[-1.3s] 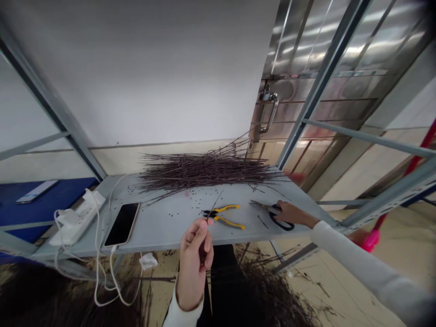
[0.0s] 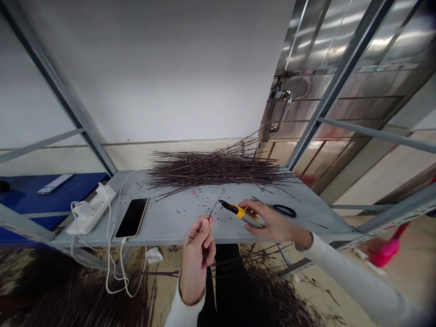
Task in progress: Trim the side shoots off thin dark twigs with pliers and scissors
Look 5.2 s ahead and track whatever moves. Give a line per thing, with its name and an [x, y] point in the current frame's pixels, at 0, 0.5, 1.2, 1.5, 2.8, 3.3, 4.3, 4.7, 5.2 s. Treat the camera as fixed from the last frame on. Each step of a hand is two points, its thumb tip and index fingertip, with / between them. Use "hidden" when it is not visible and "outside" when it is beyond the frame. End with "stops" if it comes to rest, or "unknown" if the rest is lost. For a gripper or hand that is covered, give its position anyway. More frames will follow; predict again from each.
yellow-handled cutting pliers: [238, 212] [237, 218] [232, 216] [236, 215] [368, 212] [225, 214] [233, 215] stops
left hand: [208, 216]/[213, 226] [213, 218]/[218, 230] [216, 217]/[220, 227] [220, 218]/[224, 227] [208, 215]/[211, 222] [200, 214]/[212, 220] [205, 218]/[212, 216] [205, 217]/[213, 215] [210, 220]/[215, 215]
right hand: [244, 225]/[238, 212] [244, 234]/[235, 217] [238, 223]/[238, 210] [240, 223]/[240, 210] [395, 204]/[360, 194] [230, 223]/[233, 213] [297, 202]/[295, 201] [303, 205]/[298, 203] [298, 203]/[297, 201]

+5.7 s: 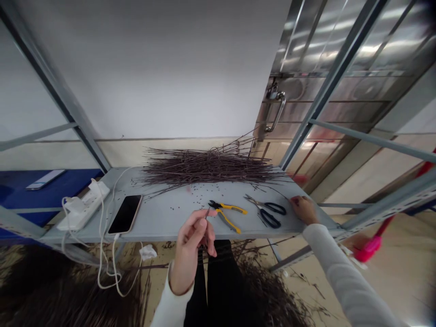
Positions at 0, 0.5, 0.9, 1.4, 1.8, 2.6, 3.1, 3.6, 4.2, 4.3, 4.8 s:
short thin dark twig: [206, 218] [198, 208] [192, 202] [202, 208] [219, 214] hidden hidden hidden hidden hidden hidden
long branched dark twig: [230, 257] [230, 257] [230, 257] [230, 257] [243, 285] [287, 284] [295, 285] [233, 259] [210, 224] [208, 221] [205, 217]
left hand: [207, 218]/[214, 212] [202, 206]/[205, 200] [195, 190]/[198, 183] [205, 193]/[209, 185] [211, 195]/[220, 190] [162, 280]/[169, 278] [207, 281]/[207, 253] [211, 249]/[213, 239] [200, 252]/[201, 249] [199, 253]/[200, 252] [190, 254]/[192, 255]
right hand: [290, 200]/[291, 201] [299, 207]/[300, 209] [329, 245]/[311, 246] [240, 249]/[239, 248] [246, 266]/[246, 267] [297, 270]/[300, 272] [296, 255]/[296, 255] [240, 221]/[243, 222] [224, 222]/[222, 221] [220, 224]/[218, 221] [208, 227]/[207, 232]

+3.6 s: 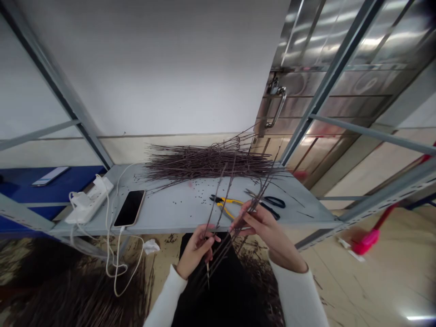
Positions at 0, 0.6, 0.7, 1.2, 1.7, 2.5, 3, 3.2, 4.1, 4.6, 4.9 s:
yellow-handled cutting pliers: [224, 203] [224, 203] [224, 203] [224, 203] [224, 203] [224, 203] [224, 203] [224, 203] [226, 196] [227, 191] [227, 191]
long branched dark twig: [235, 232] [215, 214] [213, 213] [208, 211] [208, 210] [212, 201] [212, 198] [211, 197] [212, 193] [217, 190] [217, 189]
left hand: [214, 239]/[215, 230] [203, 241]/[204, 240] [202, 242]/[203, 242] [193, 244]/[195, 245] [195, 231]/[192, 239] [211, 189]/[211, 184] [212, 185]/[211, 182] [212, 186]/[210, 184] [216, 191]/[213, 190] [219, 192]/[215, 193] [221, 193]/[216, 195]
right hand: [240, 211]/[243, 213] [225, 213]/[223, 212] [221, 215]/[219, 213] [210, 218]/[209, 223] [207, 219]/[206, 226] [216, 210]/[214, 208] [283, 204]/[262, 196] [235, 209]/[235, 200] [235, 205]/[233, 196] [266, 205]/[267, 200] [270, 208]/[269, 201]

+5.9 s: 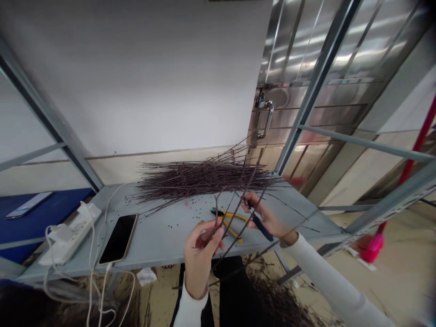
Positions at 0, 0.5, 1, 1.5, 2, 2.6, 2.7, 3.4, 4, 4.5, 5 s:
yellow-handled cutting pliers: [228, 219] [228, 219] [228, 219] [228, 219] [228, 219] [228, 219] [228, 219] [228, 219] [228, 217] [228, 215] [241, 224]
black-handled scissors: [253, 214] [251, 228] [255, 229] [257, 239] hidden hidden hidden [265, 221] stops
long branched dark twig: [221, 239] [222, 244] [219, 243] [219, 251] [220, 245] [220, 246] [220, 246] [215, 248] stops
left hand: [222, 228]/[219, 225] [225, 231]/[222, 226] [218, 233]/[219, 228] [219, 235]/[226, 237] [220, 238]/[226, 240] [221, 234]/[224, 227] [221, 235]/[224, 228] [213, 231]/[212, 226] [217, 237]/[219, 232] stops
right hand: [244, 225]/[244, 205] [240, 236]/[245, 218] [247, 226]/[253, 219] [246, 225]/[256, 222] [243, 230]/[249, 222] [238, 232]/[246, 227] [238, 233]/[247, 227] [262, 220]/[268, 216] unknown

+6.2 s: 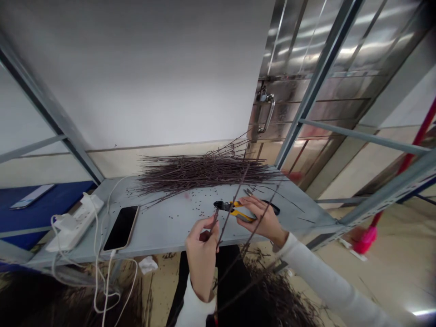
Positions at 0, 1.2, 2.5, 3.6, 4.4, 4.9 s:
yellow-handled cutting pliers: [234, 209] [235, 223] [225, 216] [235, 216] [233, 225] [233, 224]
long branched dark twig: [219, 239] [217, 238] [214, 243] [215, 249] [212, 247] [213, 245]
right hand: [236, 218]/[235, 206] [240, 234]/[230, 234] [222, 226]/[223, 214] [232, 220]/[232, 207] [234, 237]/[228, 233] [234, 236]/[227, 229]

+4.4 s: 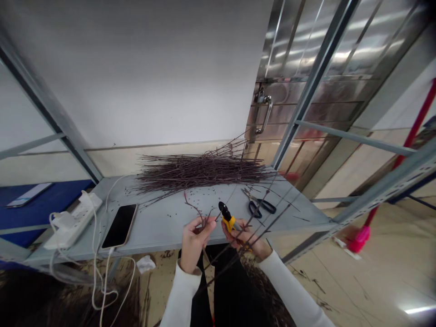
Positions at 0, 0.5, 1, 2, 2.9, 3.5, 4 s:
yellow-handled cutting pliers: [229, 219] [228, 218] [228, 211] [234, 228] [227, 212] [222, 219] [231, 215]
left hand: [216, 221]/[215, 220] [218, 220]/[220, 219] [216, 219]/[219, 223] [215, 223]/[220, 230] [209, 217]/[214, 229] [211, 217]/[215, 229] [214, 221]/[217, 233]
right hand: [231, 233]/[225, 230] [230, 233]/[223, 226] [228, 220]/[225, 205] [244, 242]/[231, 243] [230, 218]/[229, 204] [223, 230]/[218, 234] [231, 225]/[229, 207]

